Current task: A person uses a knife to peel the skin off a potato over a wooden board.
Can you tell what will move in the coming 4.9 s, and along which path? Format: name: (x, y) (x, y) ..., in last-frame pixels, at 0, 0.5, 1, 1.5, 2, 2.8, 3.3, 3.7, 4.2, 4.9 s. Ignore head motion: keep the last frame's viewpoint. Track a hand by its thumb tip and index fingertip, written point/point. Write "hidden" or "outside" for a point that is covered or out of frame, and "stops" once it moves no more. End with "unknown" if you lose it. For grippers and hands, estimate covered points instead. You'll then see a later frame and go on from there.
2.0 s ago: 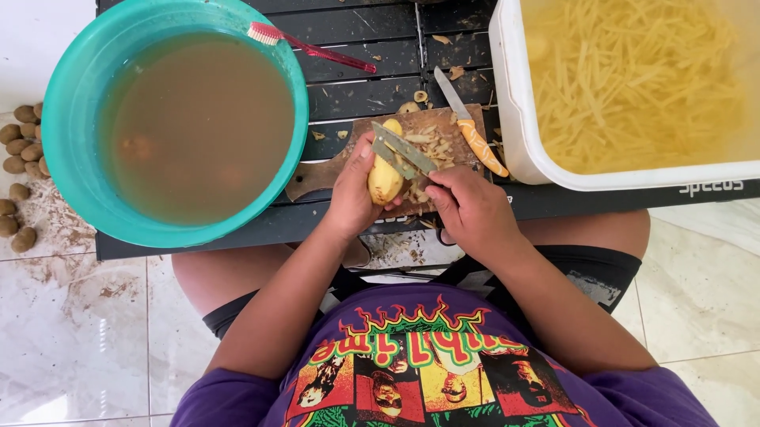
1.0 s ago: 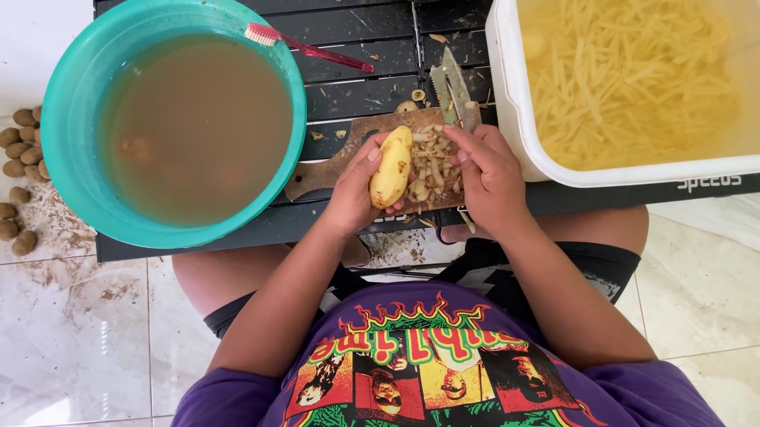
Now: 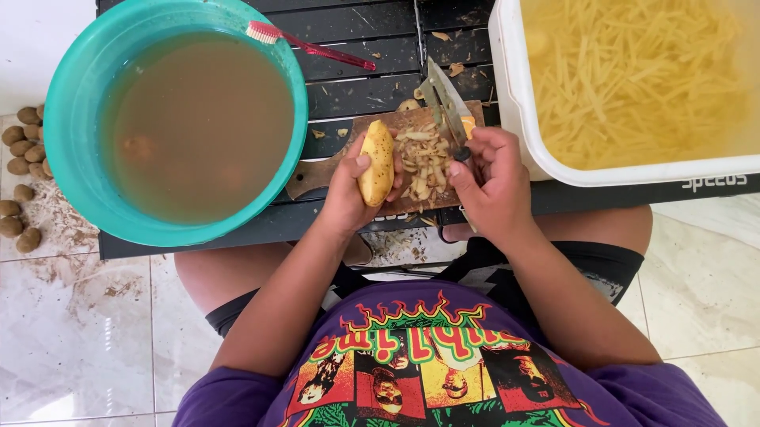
yellow potato: (378, 163) (377, 156) (381, 158) (381, 165) (383, 162) (391, 170) (394, 175) (387, 173) (393, 176) (388, 170)
black-handled peeler knife: (449, 115) (394, 185) (393, 172) (403, 164) (403, 152) (413, 147) (406, 134) (409, 144) (436, 107) (449, 109)
left hand: (368, 162)/(395, 133) (359, 143)/(384, 123) (364, 142)/(375, 126) (368, 151)/(375, 129) (366, 148)/(377, 128) (373, 152)/(383, 129) (378, 161)/(388, 140) (367, 159)/(375, 139) (377, 164)/(390, 142) (371, 159)/(384, 139)
right hand: (461, 162)/(482, 133) (420, 205)/(418, 188) (419, 199)/(417, 181) (428, 194)/(428, 178) (428, 183)/(429, 168) (433, 178)/(437, 163) (434, 165)/(433, 153) (434, 174)/(434, 161) (456, 143)/(449, 113) (462, 158)/(443, 136)

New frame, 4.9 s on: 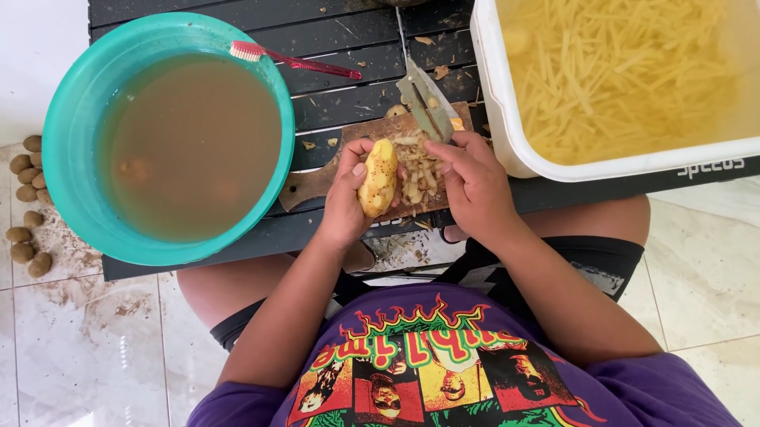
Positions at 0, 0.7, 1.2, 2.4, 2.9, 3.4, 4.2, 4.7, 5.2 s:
yellow potato: (378, 178) (373, 174) (374, 166) (392, 176) (398, 175) (379, 167) (374, 143) stops
black-handled peeler knife: (432, 114) (423, 127) (400, 179) (407, 154) (420, 134) (441, 114) (439, 125) (411, 166) (404, 176)
left hand: (360, 168)/(372, 147) (356, 163)/(375, 140) (350, 155)/(367, 129) (375, 176)/(377, 135) (378, 183)/(392, 140) (382, 179)/(379, 135) (360, 140)/(367, 116) (350, 128)/(364, 115) (345, 130)/(366, 113)
right hand: (449, 161)/(428, 141) (444, 167)/(451, 138) (425, 198)/(427, 182) (426, 181)/(435, 165) (441, 162)/(446, 139) (459, 162)/(462, 131) (454, 169)/(467, 146) (430, 188)/(444, 172) (422, 196)/(437, 180)

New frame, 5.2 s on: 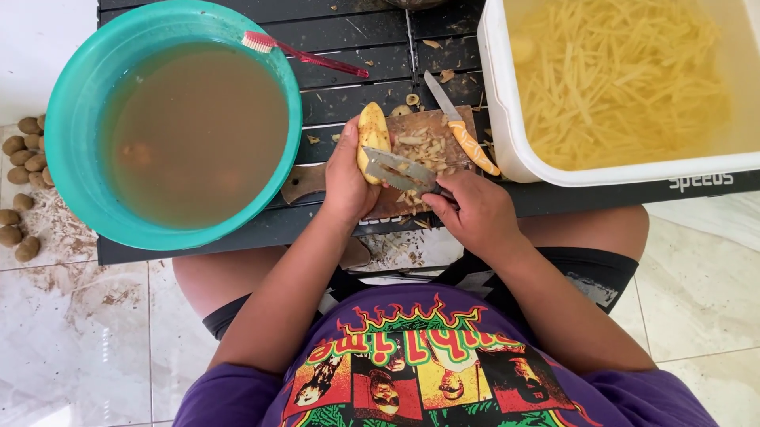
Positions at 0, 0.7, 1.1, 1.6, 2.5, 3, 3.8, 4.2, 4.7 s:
yellow potato: (374, 142) (375, 143) (382, 149) (379, 151) (389, 161) (392, 159) (391, 159) (388, 155) (391, 161)
black-handled peeler knife: (407, 176) (397, 158) (399, 150) (408, 160) (410, 152) (430, 116) (423, 133) (412, 160) (427, 136)
left hand: (351, 127)/(372, 111) (354, 129)/(375, 116) (365, 133)/(382, 118) (361, 134)/(382, 117) (373, 138)/(392, 129) (377, 141)/(395, 126) (374, 143)/(391, 125) (372, 139)/(392, 118) (376, 144)/(394, 126)
right hand: (425, 196)/(440, 181) (415, 180)/(429, 165) (417, 173)/(429, 157) (425, 182)/(439, 167) (431, 179)/(445, 164) (446, 146)/(457, 139) (440, 165)/(451, 152) (432, 183)/(443, 169) (446, 166)/(455, 153)

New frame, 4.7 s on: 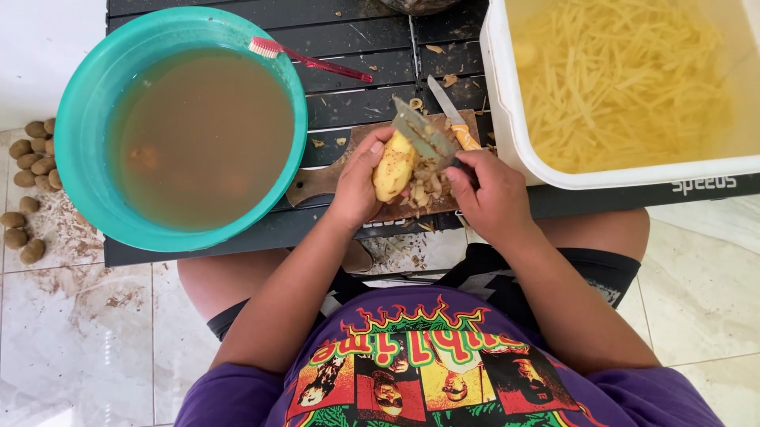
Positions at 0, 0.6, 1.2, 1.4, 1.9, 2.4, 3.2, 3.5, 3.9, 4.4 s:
yellow potato: (395, 164) (393, 164) (393, 159) (392, 157) (393, 164) (391, 158) (385, 156) (389, 156) (397, 151) (388, 146)
black-handled peeler knife: (431, 139) (421, 147) (435, 125) (420, 157) (423, 139) (443, 119) (441, 127) (441, 136) (444, 124) (412, 159)
left hand: (381, 147)/(399, 129) (380, 143)/(399, 127) (378, 145)/(400, 125) (378, 142)/(397, 123) (378, 147)/(391, 131) (374, 148)/(394, 126) (361, 147)/(388, 123) (368, 149)/(389, 125) (381, 147)/(400, 132) (365, 146)/(381, 119)
right hand: (450, 169)/(459, 156) (438, 176)/(449, 163) (454, 159)/(461, 152) (441, 184)/(450, 172) (444, 169)/(452, 160) (458, 158)/(467, 144) (461, 163)/(464, 150) (458, 168)/(461, 156) (456, 172)/(472, 152) (439, 187)/(445, 170)

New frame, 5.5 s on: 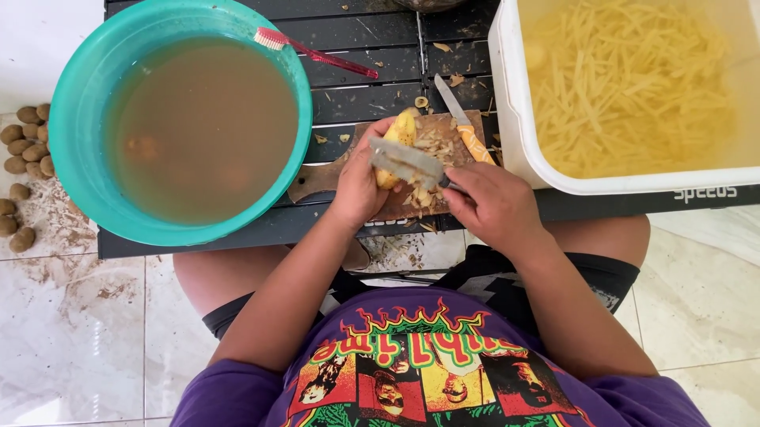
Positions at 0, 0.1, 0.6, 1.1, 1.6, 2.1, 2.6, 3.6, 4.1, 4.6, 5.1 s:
black-handled peeler knife: (416, 166) (411, 172) (425, 154) (412, 173) (414, 165) (412, 169) (410, 176) (412, 171) (435, 140) (445, 134) (429, 152)
left hand: (378, 145)/(397, 121) (377, 143)/(398, 121) (379, 135)/(396, 113) (375, 133)/(391, 110) (378, 145)/(386, 104) (375, 138)/(386, 106) (375, 144)/(390, 106) (377, 156)/(398, 111) (374, 152)/(398, 109) (413, 168)/(398, 107) (409, 185)/(405, 109)
right hand: (444, 188)/(447, 171) (441, 190)/(444, 173) (450, 180)/(454, 163) (441, 190)/(446, 177) (443, 186)/(448, 174) (441, 188)/(444, 174) (442, 193)/(445, 179) (440, 191)/(443, 176) (459, 172)/(465, 158) (465, 171)/(473, 155) (454, 178)/(461, 163)

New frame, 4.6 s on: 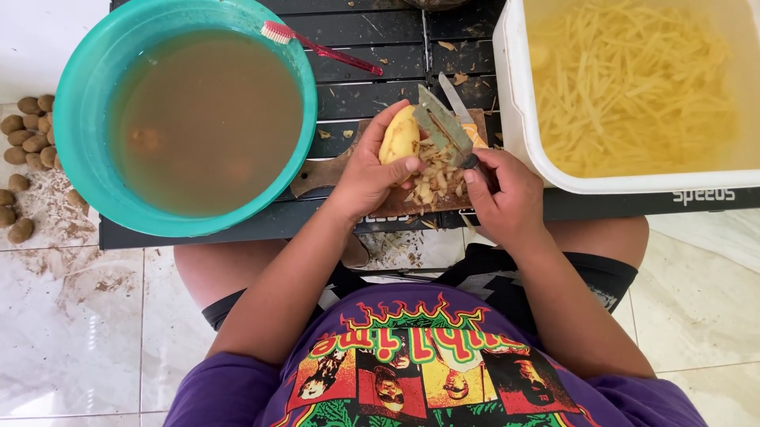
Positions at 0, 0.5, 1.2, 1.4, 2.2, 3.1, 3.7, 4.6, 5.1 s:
black-handled peeler knife: (449, 132) (433, 149) (440, 143) (424, 166) (431, 153) (419, 144) (431, 139) (419, 152) (426, 143)
left hand: (417, 164)/(403, 104) (412, 182)/(409, 106) stops
right hand: (468, 168)/(476, 153) (457, 176)/(464, 161) (462, 173)/(470, 160) (448, 186)/(455, 172) (454, 180)/(461, 168) (441, 174)/(448, 163) (451, 173)/(460, 158) (442, 183)/(450, 169) (448, 175)/(457, 163)

